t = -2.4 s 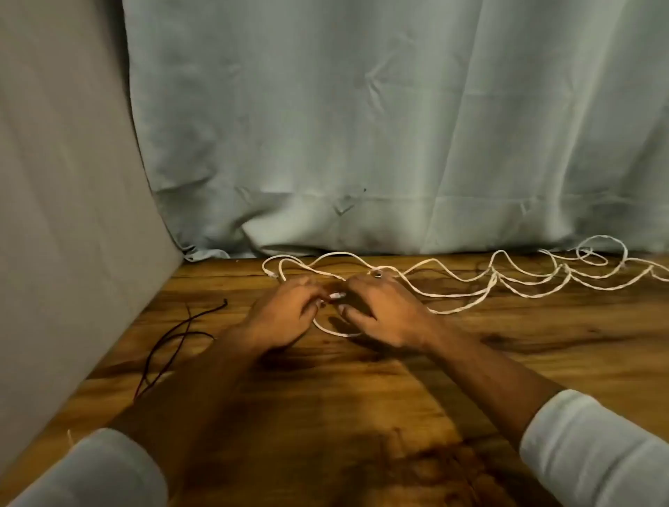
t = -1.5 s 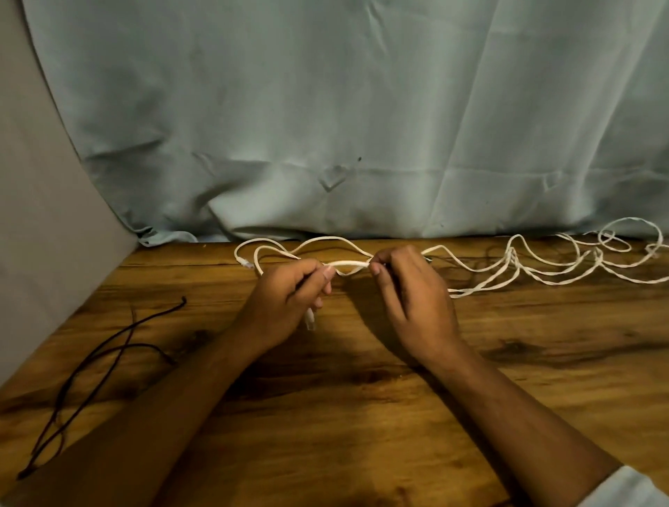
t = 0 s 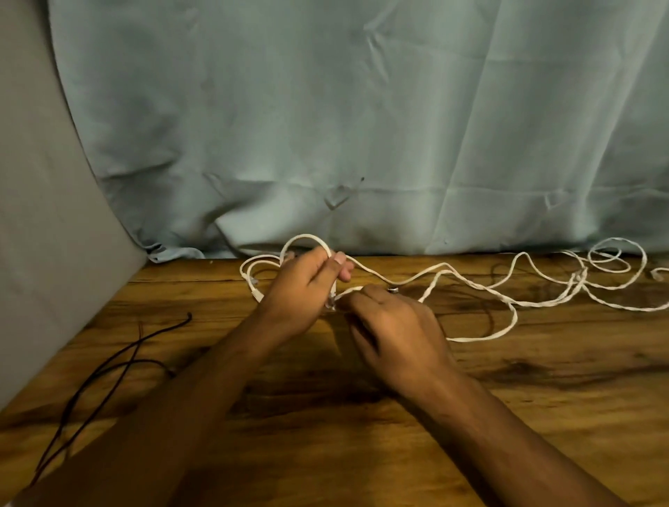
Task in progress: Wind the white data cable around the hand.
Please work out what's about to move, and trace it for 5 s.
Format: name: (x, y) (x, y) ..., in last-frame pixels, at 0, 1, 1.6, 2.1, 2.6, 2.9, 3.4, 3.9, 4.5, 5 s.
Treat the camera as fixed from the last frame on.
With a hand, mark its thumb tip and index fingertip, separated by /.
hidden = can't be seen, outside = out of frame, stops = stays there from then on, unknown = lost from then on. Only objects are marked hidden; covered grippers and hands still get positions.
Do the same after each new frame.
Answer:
white data cable: (429, 284) (360, 286) (338, 301) (337, 276) (355, 268) (348, 250) (337, 229) (324, 228) (342, 263) (322, 231)
left hand: (344, 251)/(349, 278) (354, 224)/(351, 254) (327, 222)/(331, 245) (355, 272)/(352, 299) (362, 262)/(375, 294) (355, 215)/(362, 238) (329, 184)/(345, 192) (334, 210)/(347, 231) (355, 238)/(367, 270) (310, 198)/(314, 213)
right hand: (352, 323)/(343, 307) (378, 298)/(375, 296) (343, 317)/(346, 312) (359, 308)/(350, 293) (388, 271)/(380, 257) (376, 225)/(363, 207) (351, 274)/(348, 269) (345, 281)/(340, 272) (378, 248)/(364, 226) (386, 235)/(379, 213)

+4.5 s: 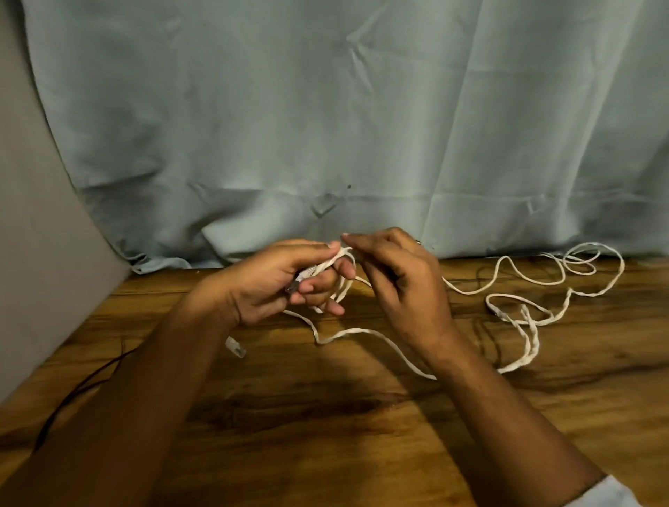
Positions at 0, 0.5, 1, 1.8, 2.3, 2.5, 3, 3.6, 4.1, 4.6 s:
white data cable: (329, 272) (308, 240) (322, 247) (331, 242) (301, 232) (287, 229) (315, 270) (323, 273) (295, 256) (307, 225)
left hand: (342, 247)/(354, 279) (296, 208)/(300, 223) (317, 209)/(317, 225) (323, 200)/(321, 217) (284, 188)/(294, 197) (271, 189)/(288, 194) (331, 245)/(338, 268) (324, 244)/(330, 262) (297, 215)/(302, 229) (303, 183)/(318, 193)
right hand: (365, 256)/(351, 234) (372, 243)/(365, 221) (388, 259)/(378, 220) (391, 249)/(384, 238) (340, 263)/(332, 260) (332, 280)/(325, 269) (347, 274)/(338, 263) (362, 256)/(349, 220) (379, 264)/(369, 247) (339, 275)/(332, 262)

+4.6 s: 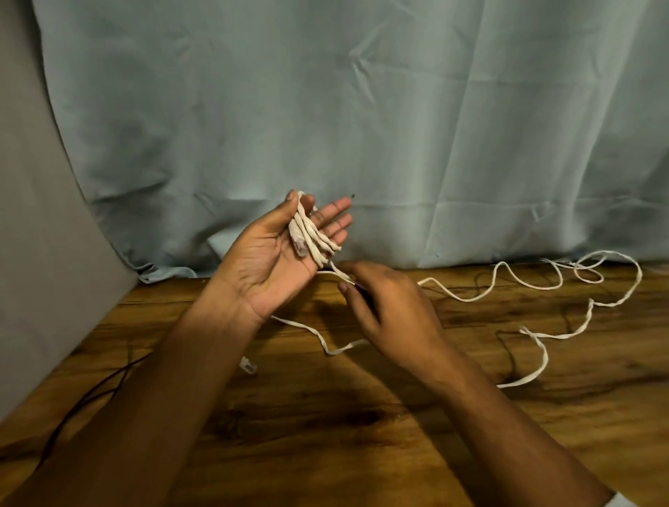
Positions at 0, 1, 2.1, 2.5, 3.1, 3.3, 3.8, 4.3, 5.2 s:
white data cable: (311, 235) (325, 283) (306, 225) (275, 221) (283, 242) (301, 268) (324, 303) (336, 305) (331, 313)
left hand: (307, 194)/(322, 203) (338, 274)/(337, 296) (294, 191)/(306, 204) (251, 186)/(258, 190) (266, 203)/(281, 213) (308, 229)/(324, 241) (352, 284)/(364, 293) (349, 271)/(345, 298) (335, 260)/(331, 294)
right hand: (343, 284)/(336, 271) (341, 302)/(341, 292) (386, 253)/(373, 239) (368, 271)/(366, 265) (312, 311)/(309, 310) (304, 320)/(305, 320) (329, 297)/(341, 292) (357, 270)/(351, 261) (353, 275)/(334, 265)

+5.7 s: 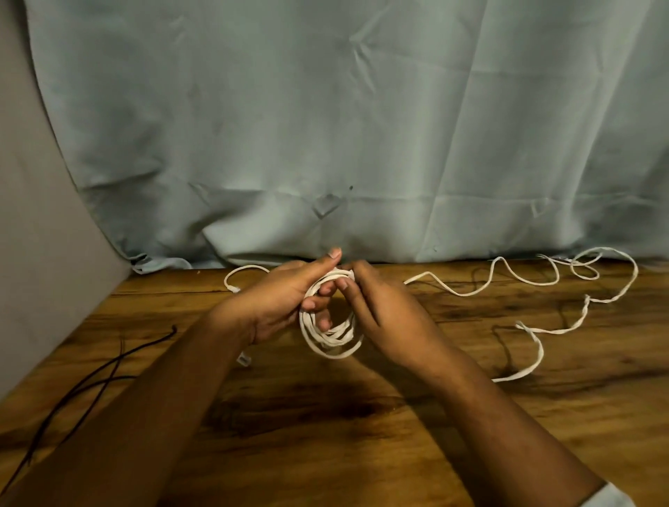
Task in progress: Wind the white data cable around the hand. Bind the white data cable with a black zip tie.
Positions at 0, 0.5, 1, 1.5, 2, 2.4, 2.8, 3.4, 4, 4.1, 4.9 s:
white data cable: (330, 314) (339, 310) (336, 310) (315, 328) (281, 333) (276, 339) (176, 324) (90, 305) (97, 300) (92, 294) (248, 261)
black zip tie: (91, 375) (91, 375) (91, 375) (91, 375) (91, 375) (91, 375) (91, 375) (91, 375) (96, 374) (100, 368) (294, 228)
left hand: (343, 250)/(327, 294) (349, 280)/(341, 295) (343, 262)/(347, 297) (313, 282)/(313, 307) (265, 287)/(267, 313) (270, 295)/(273, 324) (148, 280)/(150, 308) (47, 279)/(63, 302) (50, 278)/(73, 296) (42, 275)/(65, 293) (217, 239)/(238, 251)
right hand: (338, 282)/(343, 290) (349, 277)/(355, 288) (347, 281)/(359, 283) (321, 296)/(327, 302) (284, 282)/(275, 288) (302, 264)/(277, 287) (257, 293)/(250, 293) (163, 339)/(157, 350) (154, 337)/(162, 339) (164, 333)/(174, 336) (337, 293)/(330, 299)

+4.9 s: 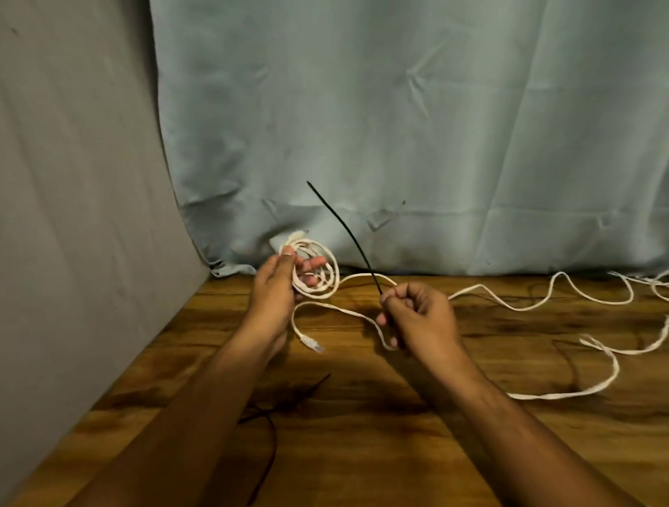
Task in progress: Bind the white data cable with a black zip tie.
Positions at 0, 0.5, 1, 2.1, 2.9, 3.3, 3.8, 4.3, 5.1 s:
white data cable: (313, 267) (292, 252) (316, 254) (371, 294) (363, 302) (388, 311) (387, 301) stops
black zip tie: (353, 238) (356, 267) (355, 265) (360, 235) (371, 284) (409, 286) (415, 273) stops
left hand: (288, 247)/(305, 258) (272, 240)/(288, 251) (298, 239)/(315, 253) (371, 267)/(379, 275) (356, 272)/(361, 283) (397, 290)/(394, 287) (400, 293)/(394, 280) (400, 295)/(393, 279) (399, 298)/(391, 287)
right hand: (390, 298)/(384, 303) (410, 295)/(416, 306) (404, 295)/(408, 307) (383, 290)/(381, 291) (400, 278)/(395, 262) (426, 259)/(426, 251) (433, 257)/(435, 247) (441, 254)/(442, 244) (428, 261)/(427, 254)

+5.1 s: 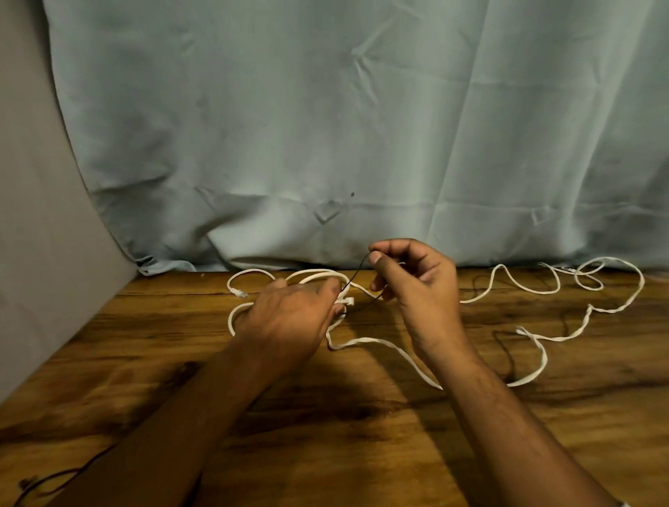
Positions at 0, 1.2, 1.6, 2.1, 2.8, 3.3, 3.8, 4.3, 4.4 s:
white data cable: (330, 303) (339, 332) (335, 333) (342, 331) (341, 329) (346, 346) (340, 345) (350, 344) (346, 339)
black zip tie: (355, 274) (369, 278) (337, 290) (360, 277) (364, 266) (381, 265) (360, 286) (388, 257) (370, 249)
left hand: (345, 297)/(338, 284) (352, 302)/(349, 315) (348, 297)/(351, 294) (353, 297)/(357, 280) (347, 286)/(355, 280) (353, 297)/(366, 301) (349, 293)/(356, 298) (361, 295)/(366, 301) (352, 288)/(357, 297)
right hand: (374, 257)/(373, 250) (394, 244)/(390, 246) (351, 274)/(347, 262) (376, 257)/(374, 253) (358, 275)/(357, 267) (384, 256)/(380, 255) (361, 274)/(360, 272) (369, 269)/(367, 273) (368, 267)/(357, 270)

